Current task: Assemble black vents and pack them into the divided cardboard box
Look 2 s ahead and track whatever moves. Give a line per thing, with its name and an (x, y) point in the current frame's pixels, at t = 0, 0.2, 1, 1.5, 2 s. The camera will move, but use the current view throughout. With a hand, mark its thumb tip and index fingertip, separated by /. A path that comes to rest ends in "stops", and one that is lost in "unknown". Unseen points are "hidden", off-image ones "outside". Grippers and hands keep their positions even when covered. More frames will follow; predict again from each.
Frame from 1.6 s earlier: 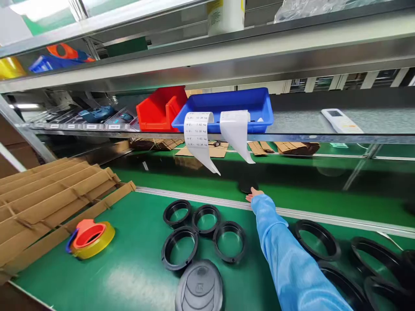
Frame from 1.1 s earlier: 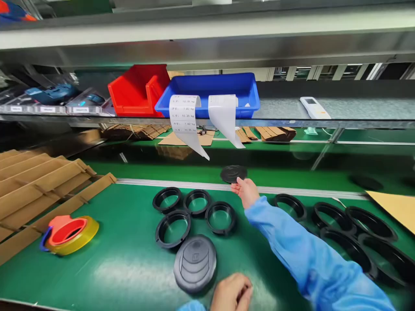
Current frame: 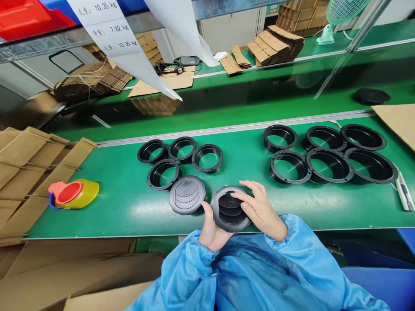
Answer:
black round louvered vent: (231, 208) (232, 209) (231, 209) (231, 210) (222, 180)
left hand: (206, 200)/(231, 196) (206, 201)/(230, 193) (207, 197)/(232, 194) (210, 199)/(235, 194) (209, 212)/(231, 205)
right hand: (242, 204)/(232, 196) (241, 202)/(230, 201) (247, 194)/(234, 196) (234, 239)/(227, 204) (216, 199)/(207, 162)

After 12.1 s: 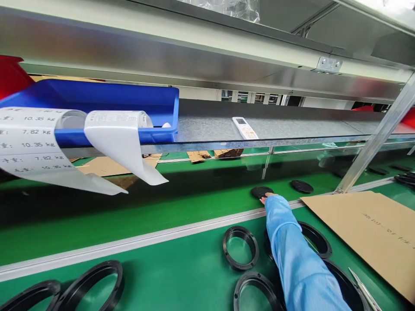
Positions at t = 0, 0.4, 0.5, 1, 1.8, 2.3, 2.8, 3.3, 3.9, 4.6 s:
black round louvered vent: hidden (219, 210) (192, 269) outside hidden outside outside outside hidden hidden

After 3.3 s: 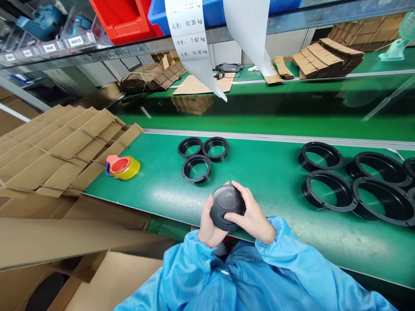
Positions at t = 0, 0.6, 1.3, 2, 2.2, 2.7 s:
black round louvered vent: (228, 207) (227, 209) (225, 209) (215, 209) (210, 208) (207, 195)
left hand: (213, 194)/(228, 187) (210, 191)/(228, 186) (208, 191)/(230, 189) (198, 193)/(216, 185) (197, 192)/(213, 185) (183, 184)/(193, 181)
right hand: (225, 212)/(232, 183) (238, 204)/(228, 199) (247, 198)/(233, 197) (230, 212)/(219, 196) (217, 230)/(211, 202) (205, 211)/(203, 175)

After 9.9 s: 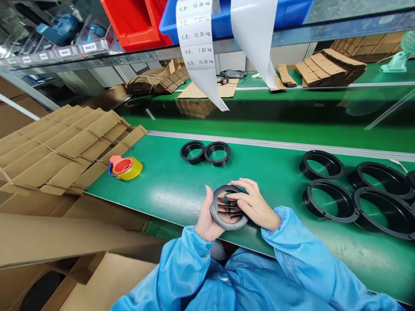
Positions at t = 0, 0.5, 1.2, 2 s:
black round louvered vent: (230, 206) (232, 203) (232, 201) (242, 191)
black plastic mounting ring: (218, 154) (218, 154) (218, 154) (227, 189)
left hand: (210, 186)/(233, 187) (213, 184)/(238, 188) (220, 179)/(238, 185) (226, 195)/(212, 182)
right hand: (239, 201)/(227, 197) (247, 190)/(232, 195) (226, 225)/(228, 188) (232, 208)/(240, 173)

